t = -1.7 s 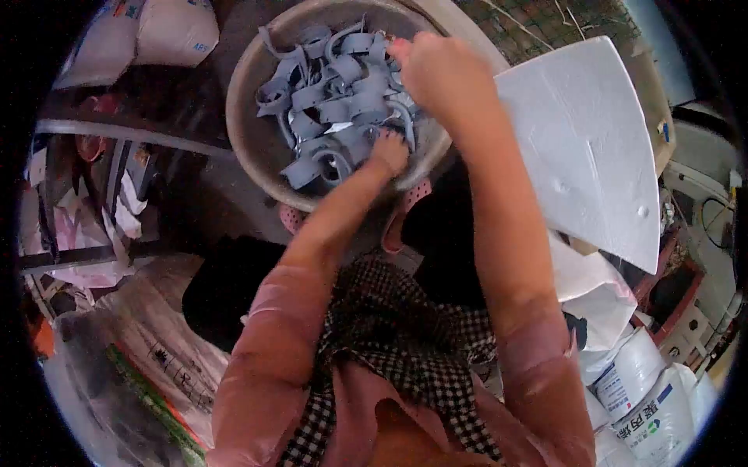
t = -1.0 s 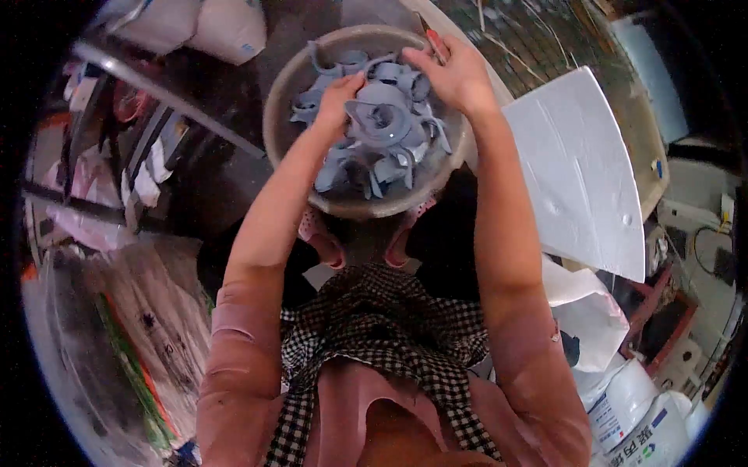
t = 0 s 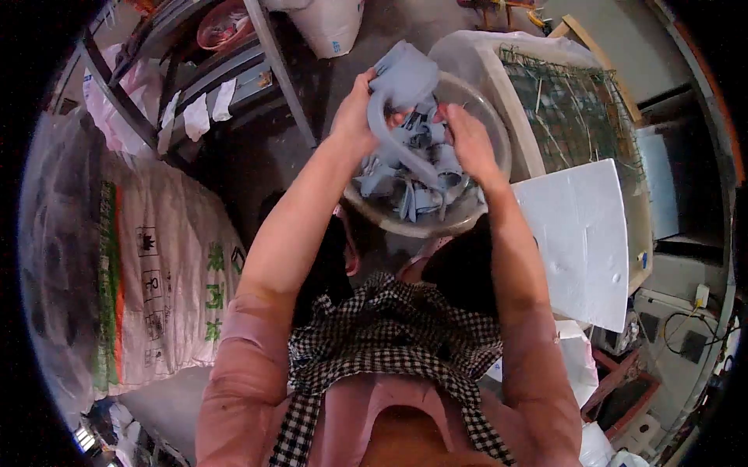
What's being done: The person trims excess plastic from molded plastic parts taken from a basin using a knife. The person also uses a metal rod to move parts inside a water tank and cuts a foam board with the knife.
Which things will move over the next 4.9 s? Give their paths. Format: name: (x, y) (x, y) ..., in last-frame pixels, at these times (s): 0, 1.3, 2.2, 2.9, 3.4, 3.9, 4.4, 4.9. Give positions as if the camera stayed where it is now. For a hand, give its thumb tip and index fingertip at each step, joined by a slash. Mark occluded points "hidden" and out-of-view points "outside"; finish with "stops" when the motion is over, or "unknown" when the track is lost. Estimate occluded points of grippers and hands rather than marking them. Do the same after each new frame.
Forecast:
red-handled knife: (443, 114) (505, 112) (542, 109) (481, 123) (511, 111) (510, 107) (515, 107) (496, 128)
gray plastic jug top with handle: (404, 79) (435, 191) hidden hidden hidden hidden hidden hidden
gray plastic jug top with handle: hidden hidden (462, 133) (429, 96) (432, 201) (423, 206) stops
gray plastic jug top with handle: hidden hidden hidden hidden hidden (414, 164) (423, 150) (448, 114)
left hand: (370, 69)/(393, 85) (425, 197)/(428, 168) (444, 141)/(452, 141) (404, 96)/(432, 103) (432, 210)/(415, 185) (415, 152)/(419, 156) (407, 152)/(418, 148) (435, 83)/(447, 93)
right hand: (453, 107)/(446, 118) (509, 115)/(510, 125) (542, 111)/(538, 123) (472, 95)/(464, 105) (504, 110)/(510, 113) (501, 110)/(508, 110) (508, 108)/(513, 114) (475, 105)/(470, 110)

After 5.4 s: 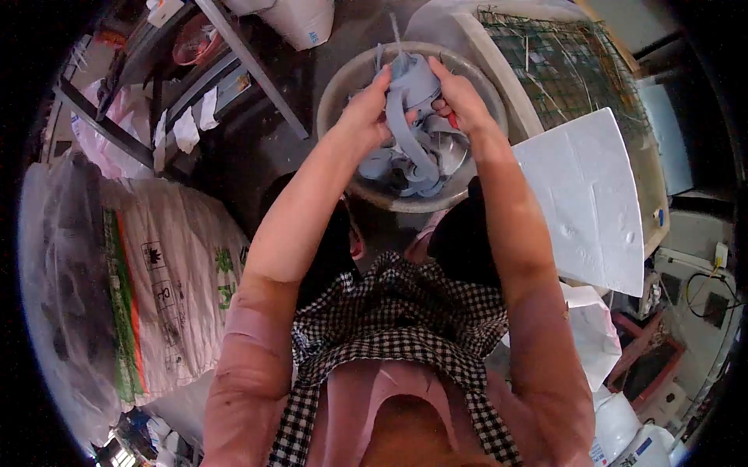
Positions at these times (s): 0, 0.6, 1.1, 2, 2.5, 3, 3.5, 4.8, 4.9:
red-handled knife: (451, 114) (437, 92) (422, 70) (409, 79) (446, 98) (470, 113) (458, 102) hidden hidden
gray plastic jug top with handle: (411, 84) (401, 66) (411, 73) (407, 74) (406, 80) (432, 139) (410, 180) stops
gray plastic jug top with handle: hidden hidden hidden hidden hidden hidden (406, 125) (419, 76) (418, 71)
left hand: (383, 66)/(401, 82) (350, 54)/(389, 73) (364, 67)/(396, 98) (367, 63)/(400, 100) (364, 61)/(399, 102) (416, 128)/(405, 129) (411, 140)/(398, 143) (386, 65)/(378, 65) (403, 75)/(392, 67)
right hand: (431, 59)/(428, 82) (432, 87)/(429, 78) (422, 100)/(420, 81) (414, 108)/(410, 86) (427, 110)/(420, 88) (470, 118)/(479, 121) (461, 101)/(473, 108) (438, 63)/(437, 77) (438, 59)/(432, 80)

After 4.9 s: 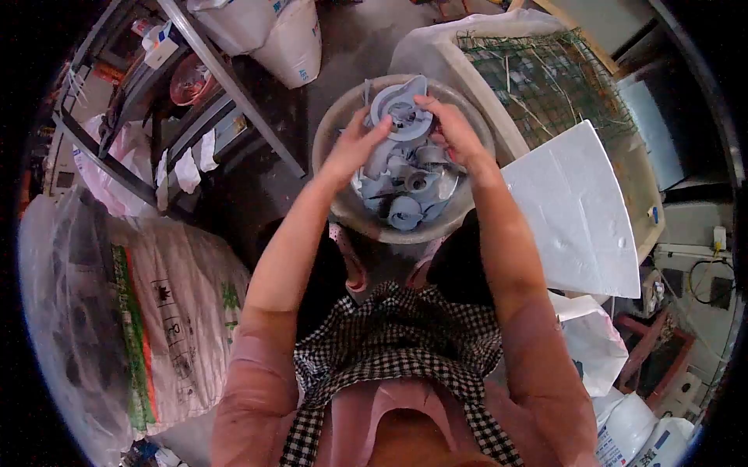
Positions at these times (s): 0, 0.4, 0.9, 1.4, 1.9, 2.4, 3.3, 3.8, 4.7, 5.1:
red-handled knife: hidden (417, 110) hidden hidden hidden (445, 133) (435, 126) (436, 111) (391, 122) (377, 123)
gray plastic jug top with handle: (401, 112) (368, 93) (392, 108) (392, 109) (382, 105) (369, 114) (407, 182) stops
gray plastic jug top with handle: hidden hidden hidden hidden hidden hidden (357, 141) (360, 110) (393, 129) (386, 130)
left hand: (388, 118)/(378, 109) (334, 98)/(376, 124) (347, 107)/(387, 143) (348, 107)/(381, 160) (338, 102)/(373, 155) (339, 107)/(356, 125) (364, 120)/(360, 134) (350, 116)/(353, 113) (338, 105)/(368, 97) (336, 106)/(359, 103)
right hand: (419, 98)/(415, 119) (423, 96)/(417, 109) (406, 132)/(405, 117) (394, 139)/(389, 117) (399, 129)/(389, 115) (439, 128)/(451, 134) (436, 125)/(451, 134) (437, 112)/(451, 124) (387, 153)/(380, 125) (376, 154)/(367, 132)

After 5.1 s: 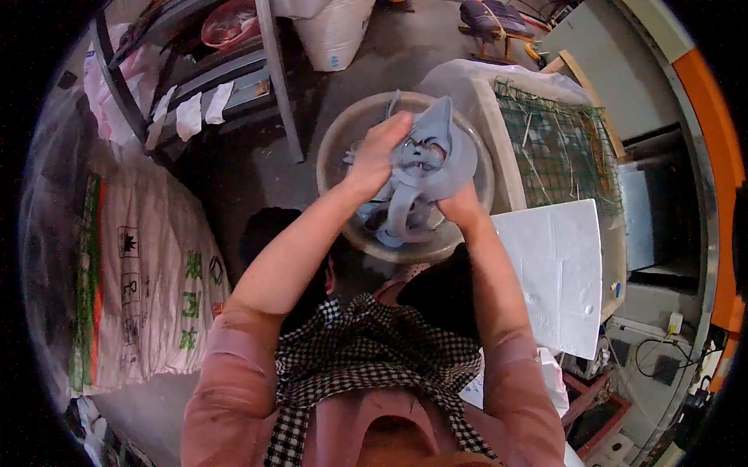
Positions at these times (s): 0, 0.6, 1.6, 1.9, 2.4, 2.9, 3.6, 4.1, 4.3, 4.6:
red-handled knife: (432, 147) (430, 142) (463, 163) (461, 164) (459, 155) (464, 144) (475, 152) (462, 179) (464, 186) (464, 187)
gray plastic jug top with handle: (432, 154) (441, 142) (375, 185) (375, 185) (375, 185) hidden hidden hidden hidden hidden
gray plastic jug top with handle: hidden hidden (371, 152) (371, 152) (375, 144) (415, 166) (441, 139) (433, 151) stops
left hand: (408, 116)/(424, 120) (406, 108)/(428, 117) (339, 188)/(332, 186) (359, 151)/(359, 147) (365, 135)/(364, 131) (414, 126)/(416, 132) (420, 102)/(421, 100) (423, 98)/(417, 112) (403, 88)/(412, 103) (385, 86)/(383, 78)
right hand: (420, 176)/(420, 151) (432, 168)/(425, 147) (467, 164)/(473, 175) (463, 165)/(470, 177) (459, 158)/(468, 166) (452, 150)/(454, 131) (459, 141)/(449, 135) (450, 149)/(438, 145) stops

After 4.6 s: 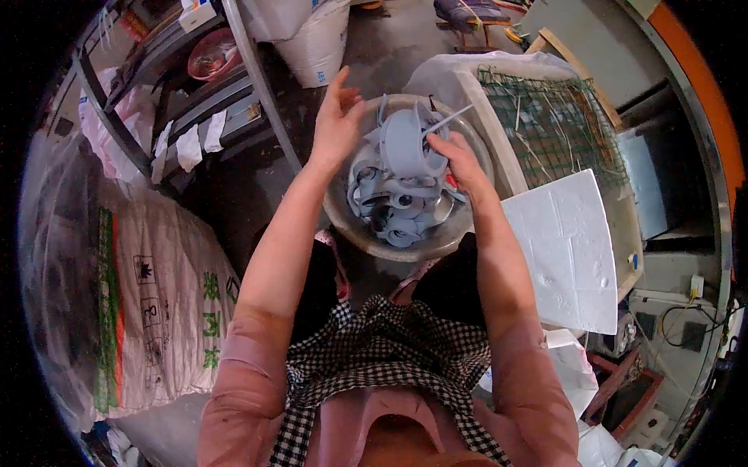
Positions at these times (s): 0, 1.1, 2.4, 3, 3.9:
red-handled knife: (450, 175) hidden hidden (415, 171) hidden
gray plastic jug top with handle: (411, 141) (396, 137) (374, 133) (374, 135) (405, 141)
small beige rag: hidden hidden (335, 95) (333, 94) (349, 79)
left hand: (357, 92)/(355, 84) (252, 121)/(251, 105) (333, 86)/(337, 99) (332, 84)/(342, 96) (343, 71)/(358, 77)
right hand: (430, 136)/(418, 135) (404, 130)/(404, 132) (383, 126)/(389, 125) (389, 127)/(383, 129) (408, 135)/(389, 131)

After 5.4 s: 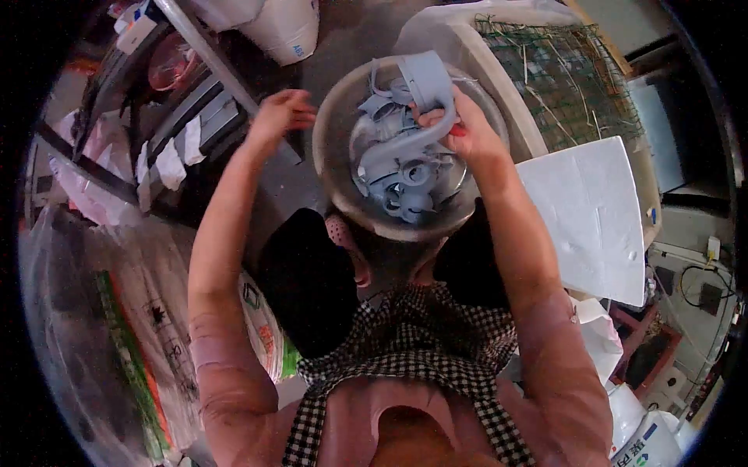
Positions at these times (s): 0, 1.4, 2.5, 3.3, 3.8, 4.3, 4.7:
red-handled knife: (457, 128) hidden hidden (459, 138) (435, 166) (611, 249) (609, 284)
gray plastic jug top with handle: (427, 82) (418, 132) (420, 136) (380, 119) hidden hidden hidden
white foam board: (581, 218) (581, 218) (581, 218) (581, 218) (581, 218) (588, 231) (569, 245)
thin metal rod: hidden hidden hidden hidden hidden (654, 275) (640, 230)
left hand: (299, 90)/(305, 94) (349, 101)/(400, 113) (370, 102)/(405, 122) (350, 107)/(369, 121) (385, 129)/(376, 140) (608, 252)/(612, 245) (613, 274)/(620, 267)
right hand: (444, 79)/(420, 88) (436, 144)/(433, 124) (422, 162)/(413, 146) (452, 143)/(454, 142) (440, 119)/(439, 118) (639, 239)/(649, 238) (628, 282)/(632, 277)

